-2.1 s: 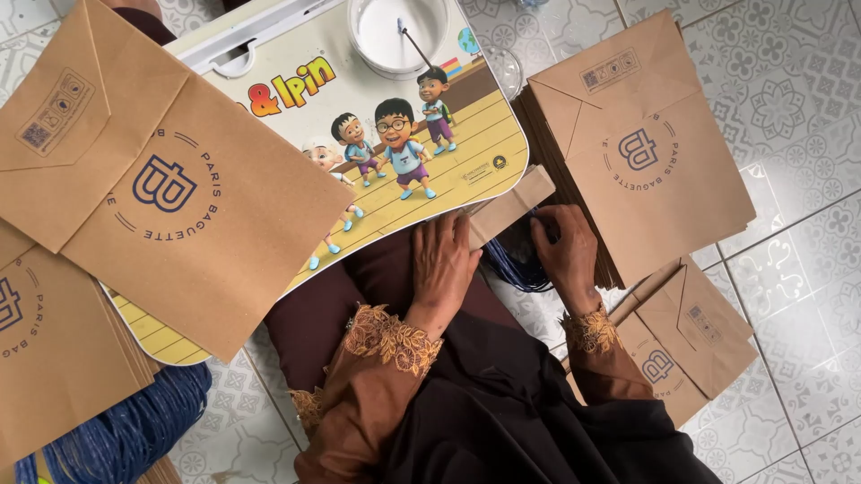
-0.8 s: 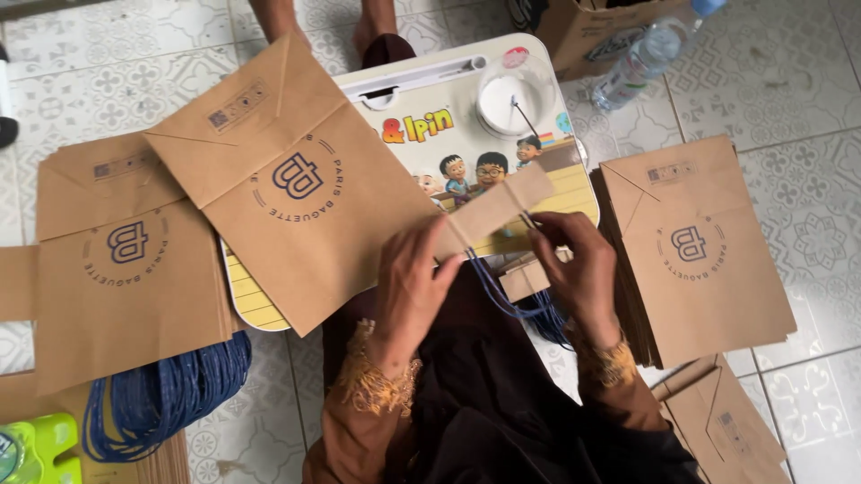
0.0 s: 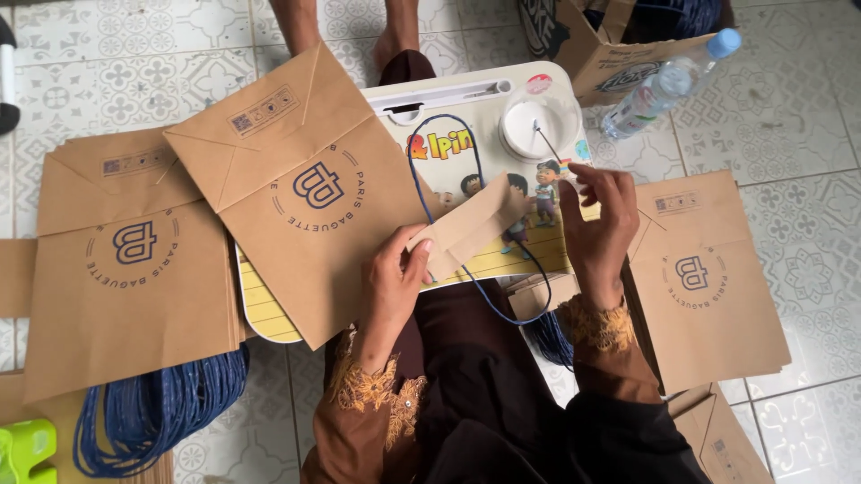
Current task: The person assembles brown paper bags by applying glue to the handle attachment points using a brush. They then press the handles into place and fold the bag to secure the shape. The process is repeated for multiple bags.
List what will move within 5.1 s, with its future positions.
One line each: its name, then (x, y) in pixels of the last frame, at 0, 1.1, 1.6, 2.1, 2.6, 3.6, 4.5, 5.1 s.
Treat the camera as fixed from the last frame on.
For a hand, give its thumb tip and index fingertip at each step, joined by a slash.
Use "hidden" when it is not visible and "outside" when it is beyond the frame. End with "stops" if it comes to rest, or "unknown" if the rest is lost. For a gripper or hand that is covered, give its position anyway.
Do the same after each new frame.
thin glue brush: (549, 144) (549, 158) (550, 145) (484, 249) (458, 266) (510, 233) (530, 227) (518, 236)
left hand: (425, 242)/(428, 230) (444, 265)/(425, 227) stops
right hand: (566, 182)/(571, 165) (578, 162)/(575, 168) (575, 163)/(573, 156) (503, 268)/(502, 266) (475, 284)/(475, 282) (509, 253)/(506, 253) (546, 248)/(546, 245) (531, 252)/(531, 250)

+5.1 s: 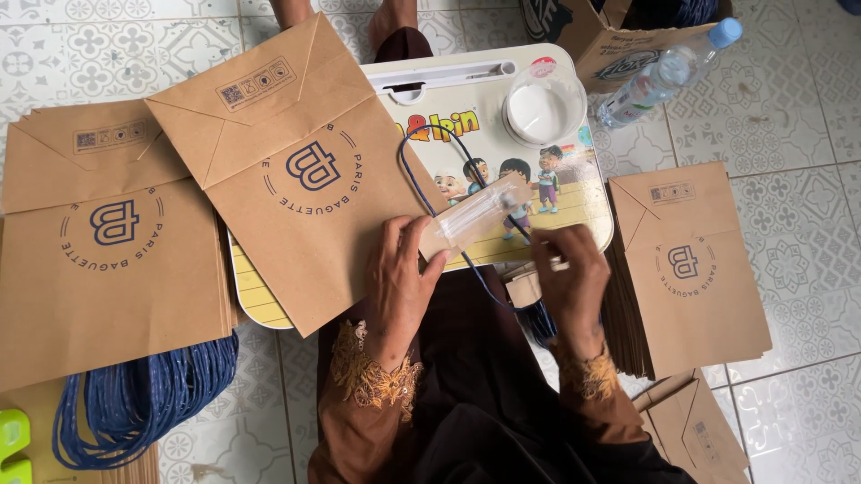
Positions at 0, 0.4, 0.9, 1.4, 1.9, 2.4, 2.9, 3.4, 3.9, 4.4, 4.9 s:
thin glue brush: (522, 223) (534, 202) (525, 201) (445, 258) (453, 240) (453, 245) (456, 255) (471, 254) (507, 239) (517, 228) (514, 221)
left hand: (448, 256)/(429, 219) (448, 256)/(428, 219) (448, 256)/(429, 218) (436, 257)/(425, 205) (439, 257)/(427, 206) (439, 257)/(426, 206) (431, 257)/(427, 206) stops
right hand: (535, 239)/(535, 237) (550, 223)/(549, 219) (537, 223)/(539, 219) (463, 274)/(462, 276) (475, 260)/(476, 257) (471, 266)/(473, 260) (476, 273)/(476, 269) (492, 270)/(493, 265) (527, 258)/(528, 253) (531, 251)/(534, 246) (527, 241)/(529, 242)

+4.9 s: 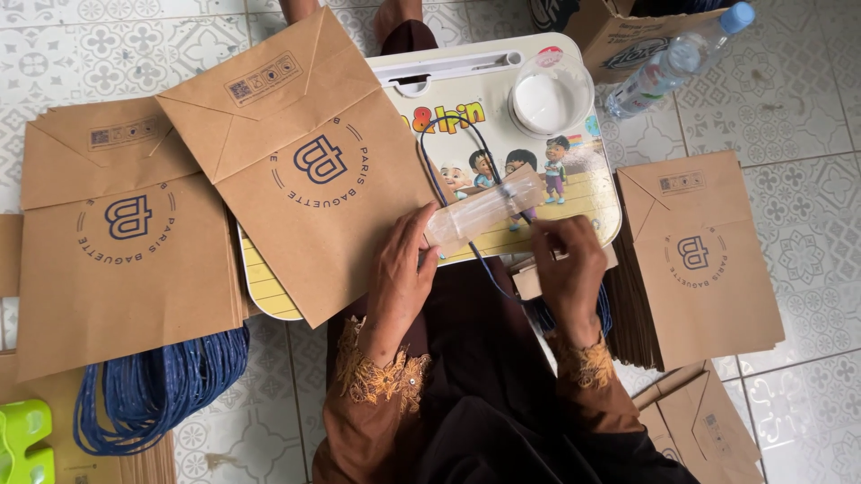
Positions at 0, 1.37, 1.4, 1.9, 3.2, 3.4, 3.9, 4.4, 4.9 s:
blue cord handle with paper strip: (484, 211) (485, 210) (485, 210) (485, 211) (488, 208) (488, 212) (583, 301) (739, 294) (678, 266)
thin glue brush: (521, 211) (500, 243) (512, 238) (542, 215) (579, 117) (573, 125) stops
left hand: (436, 250)/(434, 204) (436, 250)/(435, 205) (436, 250)/(435, 205) (437, 252)/(436, 207) (442, 248)/(440, 207) (444, 252)/(438, 210) (495, 336)/(488, 266) (501, 277)/(477, 234) (388, 297)/(360, 235)
right hand: (534, 231)/(536, 232) (518, 262)/(522, 262) (524, 260)/(527, 259) (555, 235)/(558, 236) (604, 138)/(606, 135) (611, 141)/(624, 121) (584, 245)/(586, 229) (671, 243)/(668, 254) (601, 264)/(595, 259)

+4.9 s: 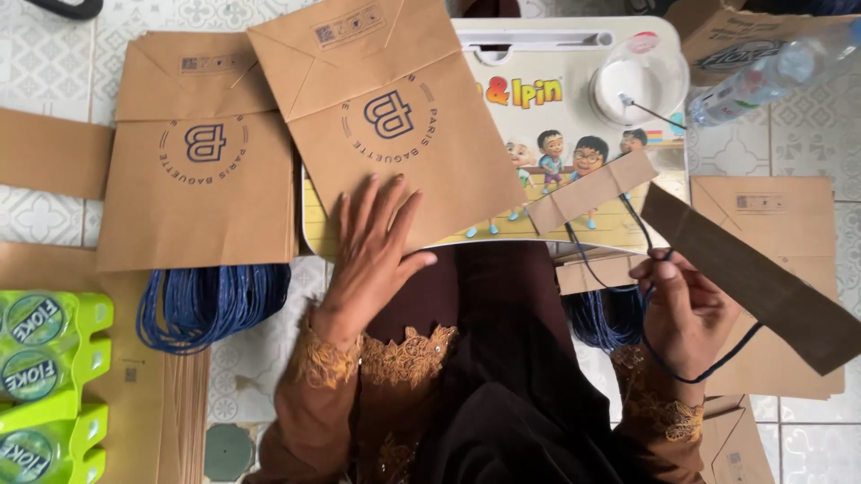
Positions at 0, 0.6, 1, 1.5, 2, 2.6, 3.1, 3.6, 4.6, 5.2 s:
blue cord handle with paper strip: (753, 280) (444, 297) (480, 236) (467, 216) (462, 228) (457, 233) stops
left hand: (434, 260)/(420, 193) (393, 193)/(401, 163) (389, 189)/(397, 159) (392, 192)/(398, 159) (414, 217)/(413, 175) (418, 225)/(411, 181) (420, 227)/(412, 181) (424, 230)/(418, 180) stops
right hand: (665, 264)/(660, 258) (487, 297)/(484, 286) (514, 257)/(514, 244) (496, 238)/(501, 230) (483, 232)/(486, 224) stops

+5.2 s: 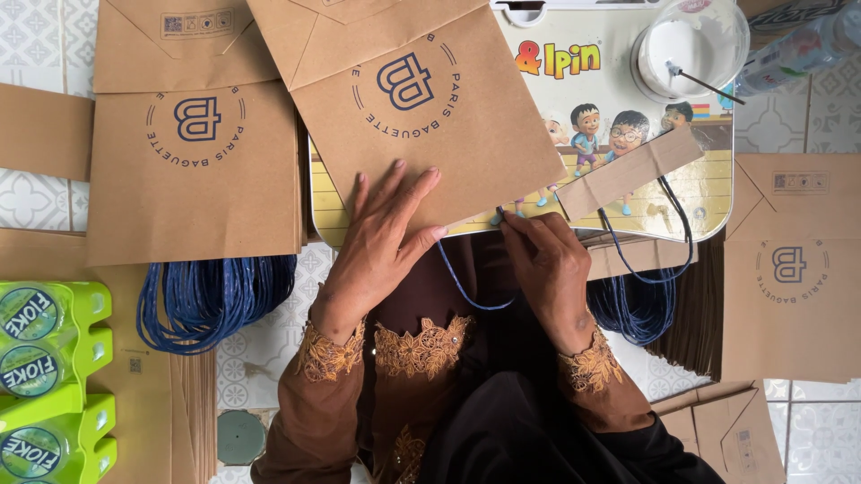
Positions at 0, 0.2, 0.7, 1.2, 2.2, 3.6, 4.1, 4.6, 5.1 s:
blue cord handle with paper strip: (470, 226) (469, 226) (469, 230) (469, 230) (491, 289) stops
blue cord handle with paper strip: (628, 172) (628, 172) (628, 172) (628, 172) (628, 172) (630, 177) (751, 168) (691, 170) (691, 161)
left hand: (447, 231)/(436, 170) (448, 231)/(437, 171) (452, 232)/(440, 171) (452, 239)/(442, 174) (447, 203)/(442, 154) (454, 205)/(451, 158) (530, 196)/(535, 143) (532, 196)/(534, 143) (541, 202)/(537, 144)
right hand: (504, 225)/(506, 218) (504, 225)/(506, 218) (506, 227)/(506, 218) (504, 227)/(505, 217) (468, 220)/(476, 167) (599, 263)/(618, 234) (771, 256)/(774, 244) (743, 243)/(741, 234) (687, 239)/(703, 228)

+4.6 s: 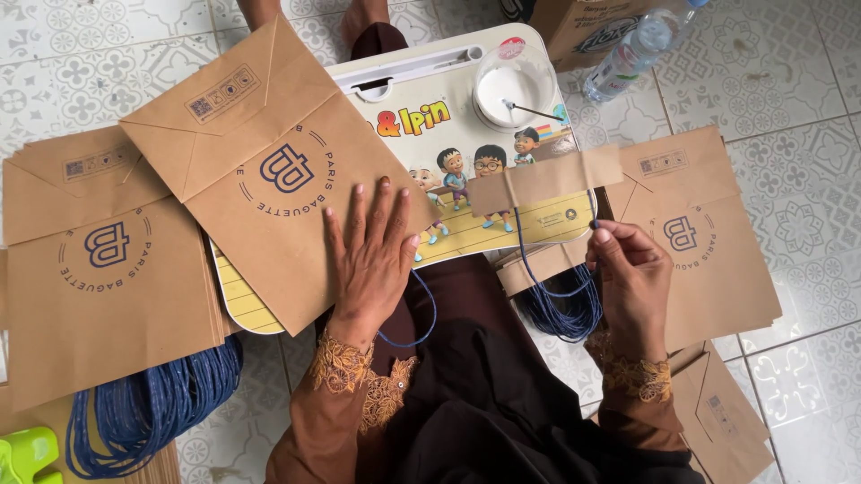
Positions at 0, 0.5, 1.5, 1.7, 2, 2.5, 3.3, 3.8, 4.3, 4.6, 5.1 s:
blue cord handle with paper strip: (546, 180) (538, 174) (505, 184) (505, 186) (502, 186) (509, 178) stops
thin glue brush: (535, 112) (535, 112) (523, 122) (522, 123) (524, 125) (551, 167) (550, 171) (550, 165) (560, 169) (508, 220) (518, 218)
left hand: (416, 236)/(406, 191) (425, 240)/(407, 192) (460, 249)/(463, 218) (460, 251)/(463, 218) (463, 252)/(467, 221) stops
right hand: (599, 231)/(598, 224) (553, 239)/(559, 227) (545, 129)/(544, 127) (547, 127)/(548, 133) (538, 138)/(543, 122) (576, 179)/(581, 181) (566, 191)/(567, 186) (567, 184)/(568, 182) (576, 191)/(578, 185) (526, 239)/(528, 230) (534, 236)/(536, 229)

